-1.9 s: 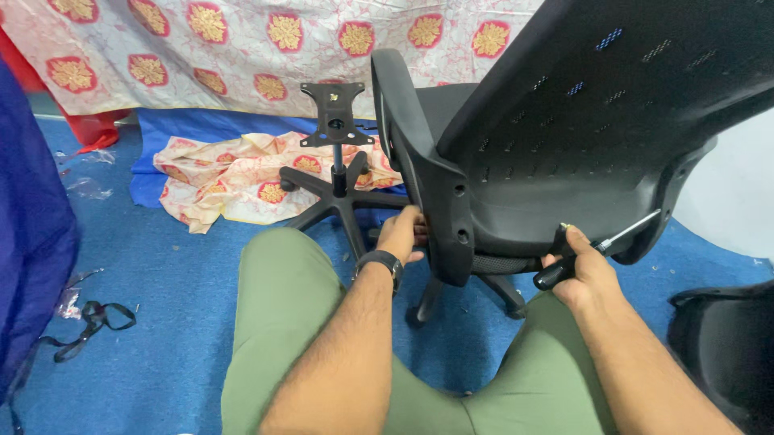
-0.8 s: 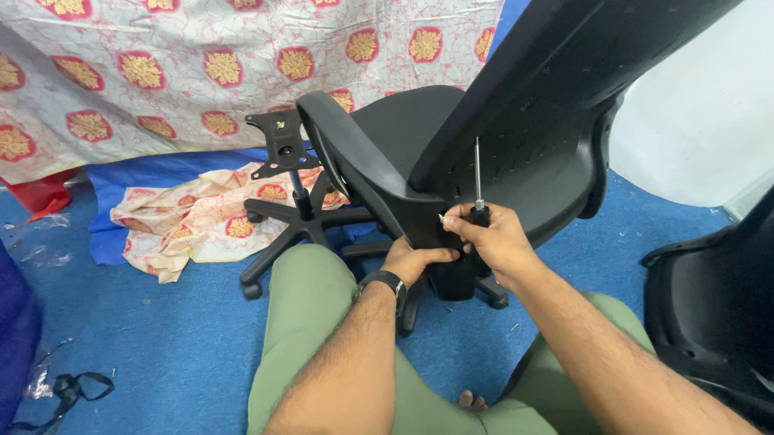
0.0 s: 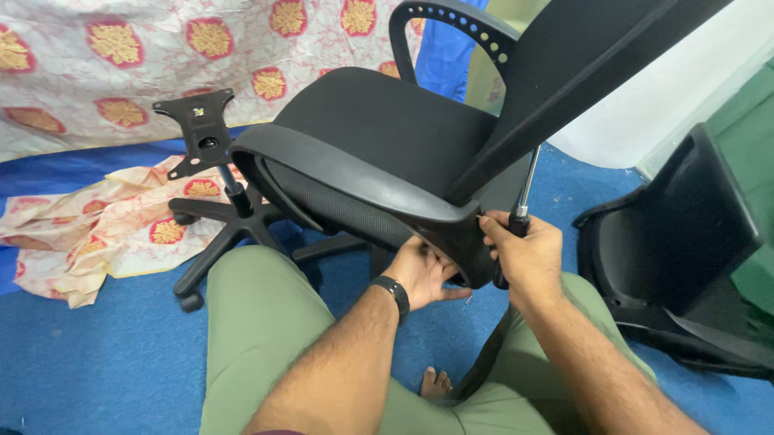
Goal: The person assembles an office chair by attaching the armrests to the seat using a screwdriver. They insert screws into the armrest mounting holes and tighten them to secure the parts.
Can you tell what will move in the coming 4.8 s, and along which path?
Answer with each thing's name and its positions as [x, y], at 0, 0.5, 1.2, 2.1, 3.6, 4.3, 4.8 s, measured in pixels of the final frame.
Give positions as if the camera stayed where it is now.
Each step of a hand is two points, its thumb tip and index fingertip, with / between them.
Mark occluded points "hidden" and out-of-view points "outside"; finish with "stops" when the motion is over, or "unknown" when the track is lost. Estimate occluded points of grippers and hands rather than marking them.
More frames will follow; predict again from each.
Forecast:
black office chair with mesh back and armrests: [423, 151] [469, 171] [463, 170] [454, 164] [429, 154] [448, 164] [439, 158]
black-handled screwdriver: [518, 220] [596, 246] [588, 251] [549, 244] [524, 229] [544, 244] [523, 237]
left hand: [439, 233]/[464, 242] [504, 240]/[519, 242] [507, 241]/[518, 246] [465, 220]/[496, 231] [457, 233]/[479, 236] [488, 180]/[483, 228] [471, 224]/[470, 239]
right hand: [486, 220]/[487, 216] [558, 237]/[557, 232] [554, 235]/[547, 227] [519, 247]/[522, 230] [503, 226]/[503, 216] [527, 210]/[533, 224] [508, 213]/[509, 226]

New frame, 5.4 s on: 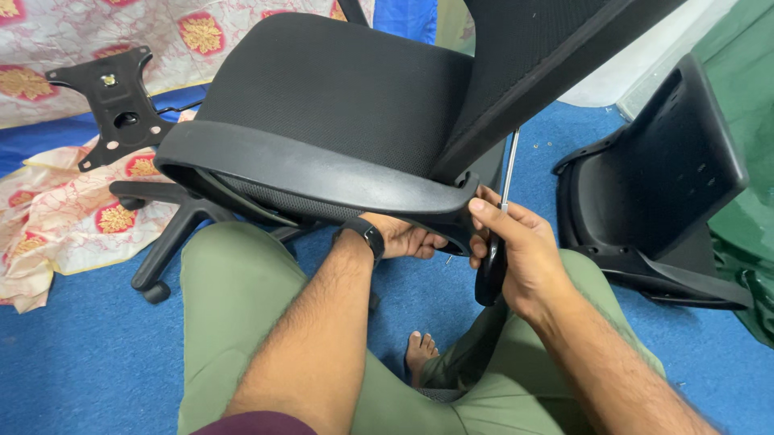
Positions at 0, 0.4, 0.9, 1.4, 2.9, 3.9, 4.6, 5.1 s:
black office chair with mesh back and armrests: [399, 121] [397, 117] [391, 118] [367, 113] [372, 109] [374, 112] [373, 109] [371, 106]
black-handled screwdriver: [499, 224] [509, 221] [500, 225] [500, 238] [509, 220] [517, 209] stops
left hand: [447, 205]/[442, 219] [443, 210]/[436, 220] [403, 199]/[418, 213] [360, 195]/[390, 205] [370, 198]/[399, 211] [374, 197]/[400, 216] [374, 203]/[399, 215] [374, 206]/[399, 213]
right hand: [475, 205]/[470, 195] [471, 215]/[470, 202] [472, 222]/[461, 192] [492, 245]/[482, 217] [506, 239]/[499, 209] [531, 218]/[531, 210] [530, 223]/[530, 215] [526, 236]/[533, 206]

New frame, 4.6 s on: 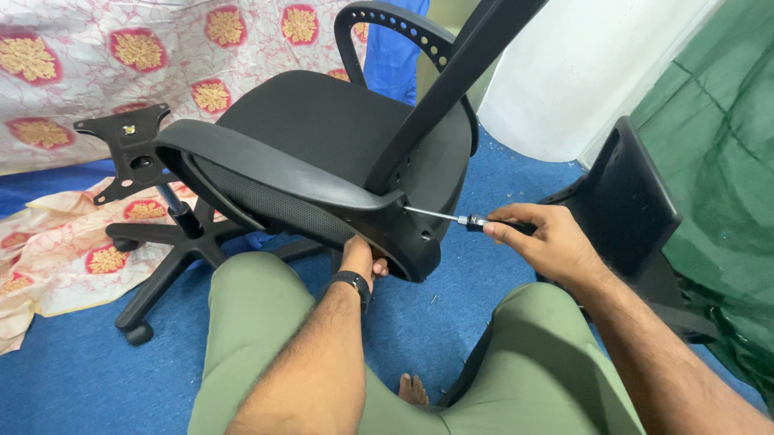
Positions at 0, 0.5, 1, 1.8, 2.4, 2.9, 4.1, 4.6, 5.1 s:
black-handled screwdriver: [478, 224] [477, 221] [475, 227] [473, 234] [475, 234] [478, 221] [461, 224] stops
left hand: [364, 226]/[385, 236] [363, 229]/[385, 235] [364, 229]/[387, 237] [367, 231]/[385, 239] [369, 230]/[388, 239] [373, 226]/[391, 238] [383, 209]/[366, 190] stops
right hand: [488, 231]/[490, 227] [486, 242]/[490, 218] [487, 231]/[482, 233] [487, 245]/[491, 247] [487, 232]/[492, 246] [491, 237]/[492, 218] [479, 233]/[473, 223] [474, 237]/[467, 220] [468, 241]/[470, 218]

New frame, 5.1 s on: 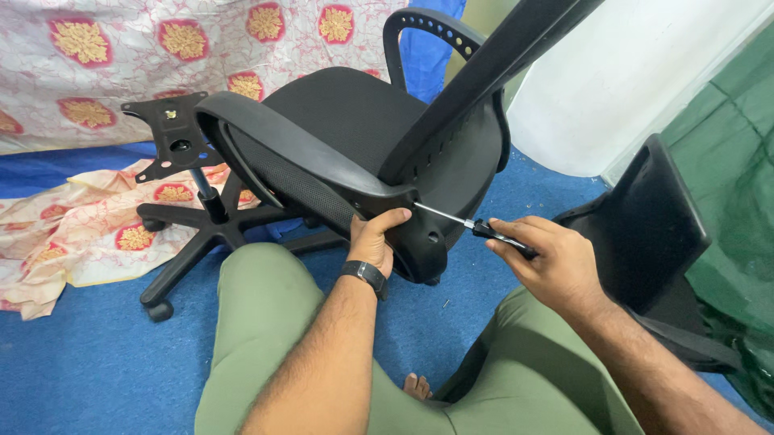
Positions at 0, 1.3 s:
right hand: [491, 249]/[494, 226] [496, 243]/[485, 240]

